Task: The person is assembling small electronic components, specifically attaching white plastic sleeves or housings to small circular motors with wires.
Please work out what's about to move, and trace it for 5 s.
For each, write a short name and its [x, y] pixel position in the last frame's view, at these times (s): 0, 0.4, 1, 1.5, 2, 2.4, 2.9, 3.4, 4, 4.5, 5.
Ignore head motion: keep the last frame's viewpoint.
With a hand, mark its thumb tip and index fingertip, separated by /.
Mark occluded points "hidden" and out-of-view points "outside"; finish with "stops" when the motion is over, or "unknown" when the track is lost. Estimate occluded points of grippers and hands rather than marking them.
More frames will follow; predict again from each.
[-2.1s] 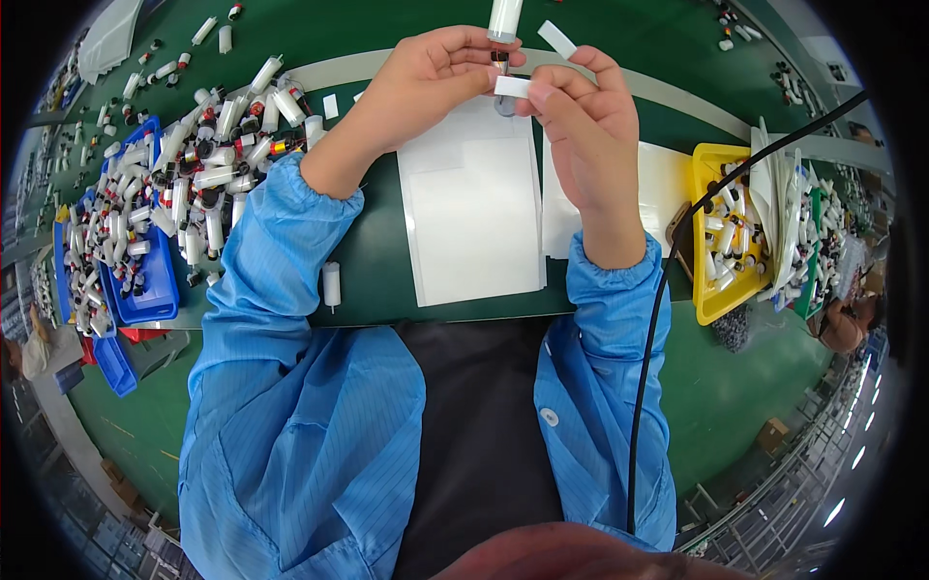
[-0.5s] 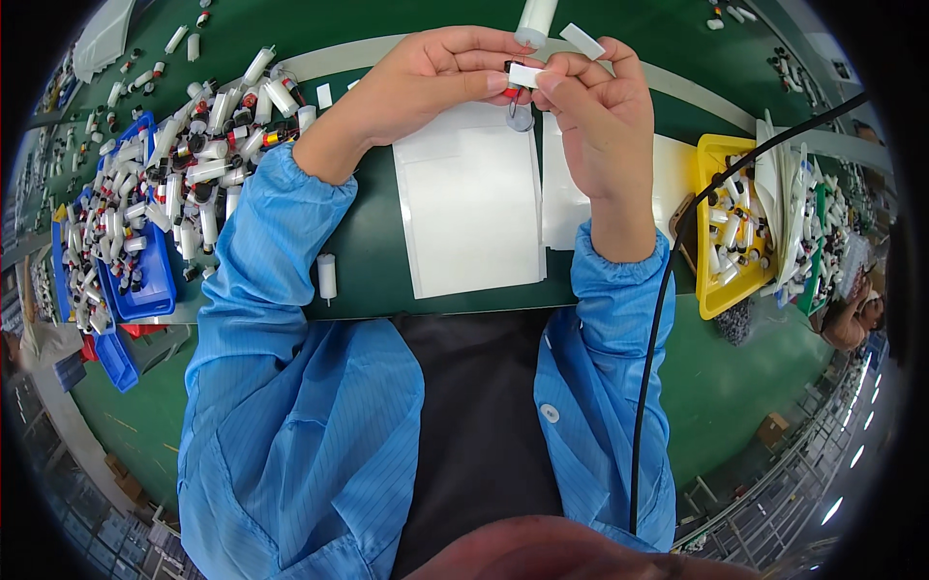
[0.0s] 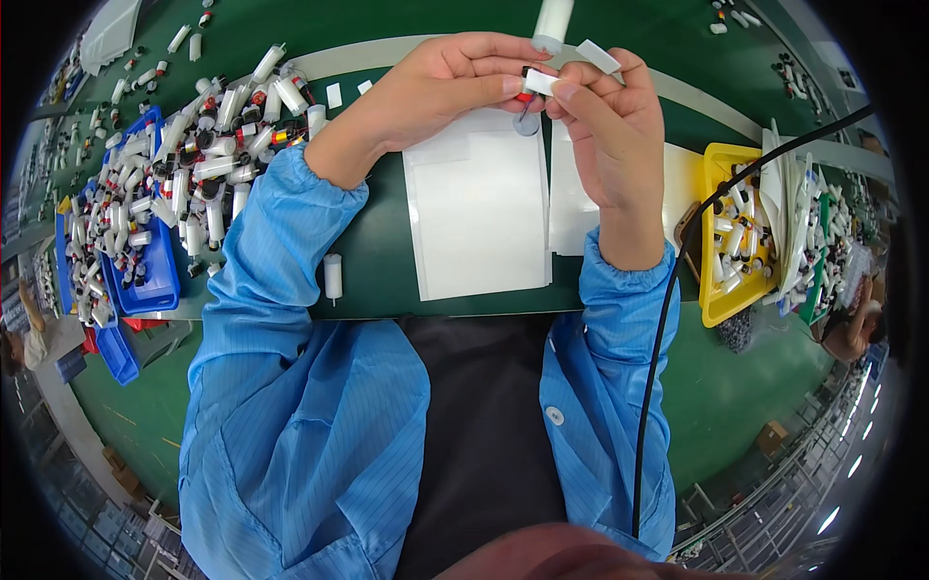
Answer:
wired motor assembly with white sleeve: [533, 75] [532, 76] [532, 73] [531, 84] outside outside [526, 74] [521, 79] stops
white adhesive strip: [540, 83] [541, 83] [529, 83] [529, 87] [524, 82] [520, 78] [515, 73] [511, 75] [503, 82] [507, 86] [509, 79]
white adhesive strip: [598, 57] [598, 60] [587, 63] [596, 59] [612, 56] [586, 47] [575, 23] [571, 28] [561, 36] [566, 42] [573, 61]
left hand: [515, 80]/[541, 56] [515, 81]/[541, 55] [515, 75]/[544, 58] [519, 89]/[547, 71] outside outside [516, 96]/[527, 59] [495, 86]/[495, 74] [482, 85]/[489, 80] [495, 84]/[495, 81] [496, 82]/[496, 77]
right hand: [573, 89]/[592, 47] [576, 86]/[586, 45] [556, 89]/[594, 65] [548, 87]/[604, 57] [594, 73]/[625, 70] [557, 74]/[593, 59] [535, 85]/[579, 43] [529, 91]/[575, 45] [527, 94]/[568, 50] [526, 96]/[572, 56] [527, 94]/[581, 65]

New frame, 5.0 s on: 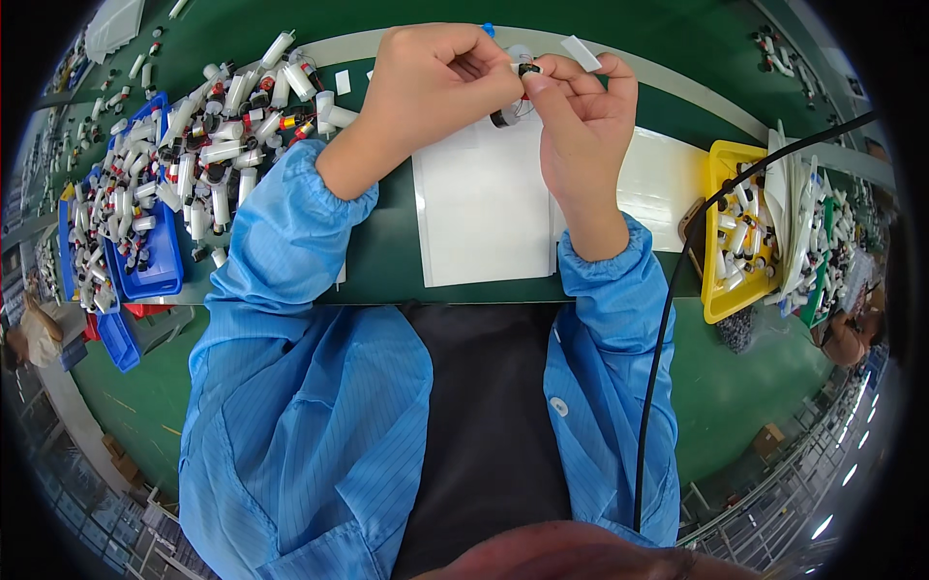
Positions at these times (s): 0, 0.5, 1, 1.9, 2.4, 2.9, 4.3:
wired motor assembly with white sleeve: [525, 74] [557, 54] outside hidden hidden hidden outside
wired motor assembly with white sleeve: hidden hidden hidden outside [543, 41] [536, 22] [546, 63]
white adhesive strip: [581, 54] [601, 65] [567, 64] [600, 14] [603, 25] [609, 43] hidden
left hand: [504, 73]/[504, 68] [525, 93]/[539, 65] outside outside [520, 8]/[560, 12] [531, 27]/outside [555, 80]/[585, 38]
right hand: [535, 85]/[588, 58] [551, 81]/[608, 72] [533, 91]/[580, 78] [519, 81]/[595, 32] [555, 71]/[595, 45] [582, 68]/[619, 51] [573, 67]/[587, 51]

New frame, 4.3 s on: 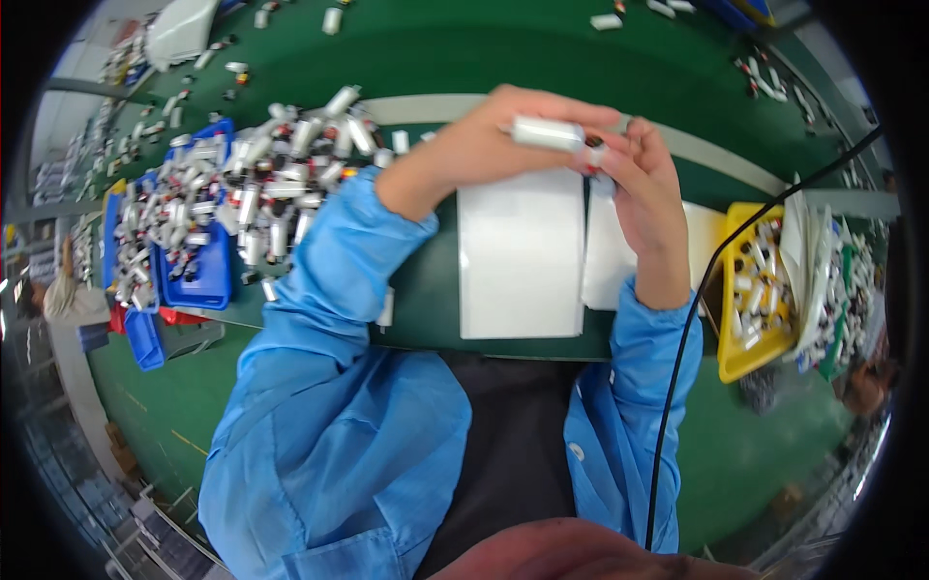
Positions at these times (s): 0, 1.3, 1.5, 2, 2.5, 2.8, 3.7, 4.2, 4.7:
wired motor assembly with white sleeve: [578, 142] [313, 46] stops
wired motor assembly with white sleeve: hidden hidden hidden outside [525, 124] [502, 172] [490, 102] [530, 98] [571, 110]
white adhesive strip: hidden hidden hidden hidden hidden hidden [568, 147] [605, 83] [609, 99]
white adhesive strip: hidden hidden hidden hidden hidden hidden [572, 129] [662, 82] [659, 86]
left hand: [584, 158]/[611, 118] [511, 25]/[509, 13] outside outside [522, 71]/[539, 99] [498, 129]/[521, 151] [464, 59]/[501, 67] [518, 57]/[558, 67] [575, 118]/[587, 84]
right hand: [601, 144]/[614, 127] [536, 218]/[532, 205] [531, 218]/[527, 199] [535, 228]/[538, 221] [539, 236]/[539, 229] [557, 226]/[551, 211] [585, 143]/[590, 136] [562, 137]/[642, 93] [578, 139]/[649, 100]

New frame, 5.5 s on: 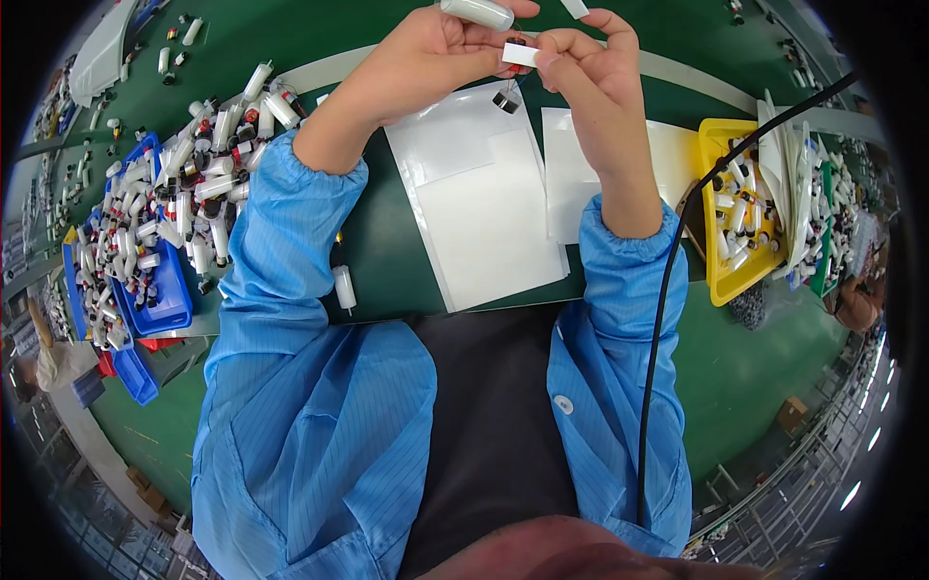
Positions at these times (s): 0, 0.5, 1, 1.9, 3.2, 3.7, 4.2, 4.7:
wired motor assembly with white sleeve: [508, 43] [515, 50] [467, 12] [218, 15] stops
wired motor assembly with white sleeve: hidden hidden hidden outside [509, 14] [519, 27] [522, 52] [522, 48]
white adhesive strip: [575, 7] [564, 10] outside [592, 7] outside [553, 34] [522, 59] [526, 54]
left hand: [516, 52]/[534, 15] [516, 54]/[531, 16] [463, 31]/outside outside [499, 24]/outside [510, 28]/[523, 9] [511, 59]/[533, 37] [518, 56]/[527, 39]
right hand: [545, 55]/[577, 18] [538, 53]/[570, 21] [549, 41]/[575, 16] [552, 41]/[587, 22] [518, 55]/[570, 10] [578, 46]/[564, 41] [545, 57]/[534, 56] [536, 58]/[533, 56]

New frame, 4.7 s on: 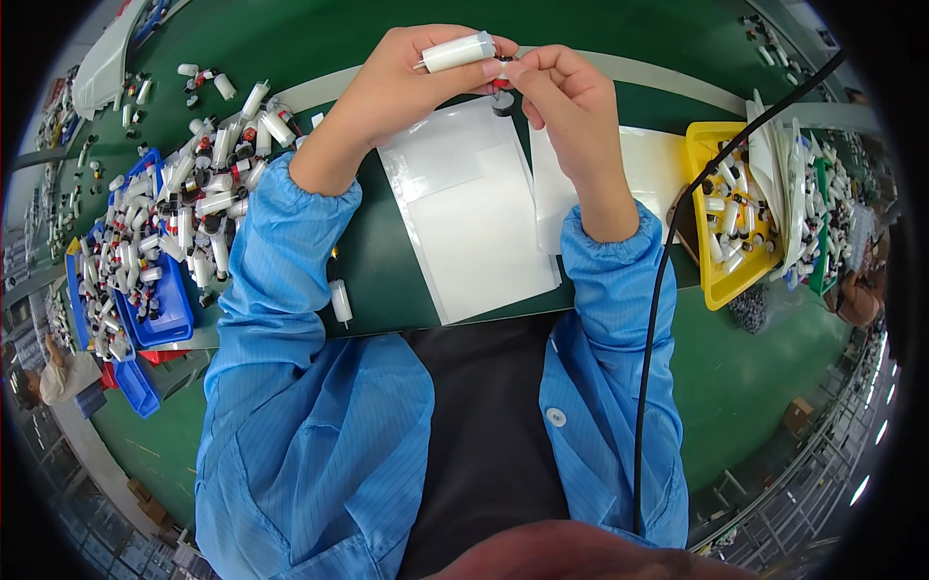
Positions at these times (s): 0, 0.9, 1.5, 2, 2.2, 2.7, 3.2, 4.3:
wired motor assembly with white sleeve: [495, 64] [263, 0] [189, 114] stops
wired motor assembly with white sleeve: hidden hidden outside [404, 10] [478, 86] [438, 129] [488, 130] [457, 233]
white sheet of adhesive strips: [469, 212] [469, 212] [469, 212] [469, 212] [469, 212] [470, 226] [449, 202] [453, 197]
left hand: [497, 71]/[507, 53] [295, 29]/[291, 20] outside outside [455, 12]/[482, 28] [440, 75]/[471, 97] [482, 124]/[504, 139] [451, 245]/[450, 218]
right hand: [515, 72]/[513, 70] [500, 181]/[484, 154] [498, 190]/[494, 163] [503, 187]/[496, 175] [501, 179]/[496, 169] [506, 160]/[511, 145] [501, 186]/[493, 181] [501, 165]/[502, 159]

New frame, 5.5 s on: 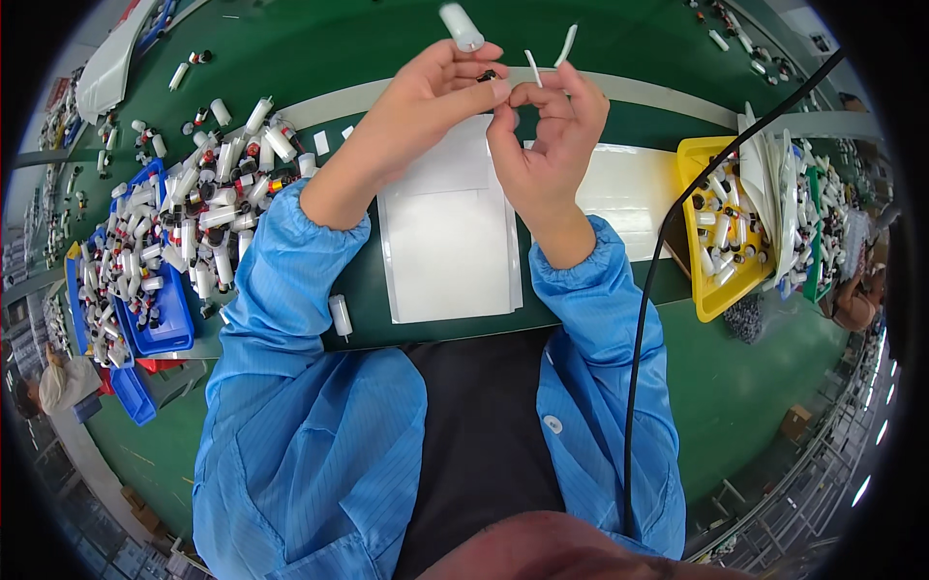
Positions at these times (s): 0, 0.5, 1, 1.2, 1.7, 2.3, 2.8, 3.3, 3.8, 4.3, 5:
wired motor assembly with white sleeve: [485, 71] [485, 71] [472, 81] [479, 86] [480, 91] [476, 115] [291, 37] [275, 52] [248, 82] stops
wired motor assembly with white sleeve: hidden hidden hidden hidden hidden hidden hidden outside [473, 82] [524, 79] [516, 88]
white adhesive strip: [533, 68] [534, 60] [494, 92] [491, 92] [493, 92] hidden hidden hidden hidden hidden hidden
white adhesive strip: [568, 45] [569, 40] [541, 34] [542, 37] [543, 40] [502, 33] [509, 71] [493, 69] [506, 57] [581, 47] [572, 43]
left hand: [490, 84]/[495, 53] [483, 74]/[486, 40] [478, 97]/[500, 64] [487, 101]/[503, 72] [493, 96]/[503, 74] [487, 136]/[523, 81] [290, 40]/[291, 15] outside [420, 4]/[467, 9] [496, 81]/[517, 41] [508, 94]/[541, 61]
right hand: [502, 113]/[551, 62] [505, 106]/[560, 59] [516, 92]/[551, 42] [510, 95]/[545, 43] [510, 95]/[545, 43] [506, 135]/[508, 46] [523, 84]/[525, 82] [484, 110]/[509, 81] [461, 120]/[507, 77] [547, 91]/[581, 60] [548, 85]/[570, 56]

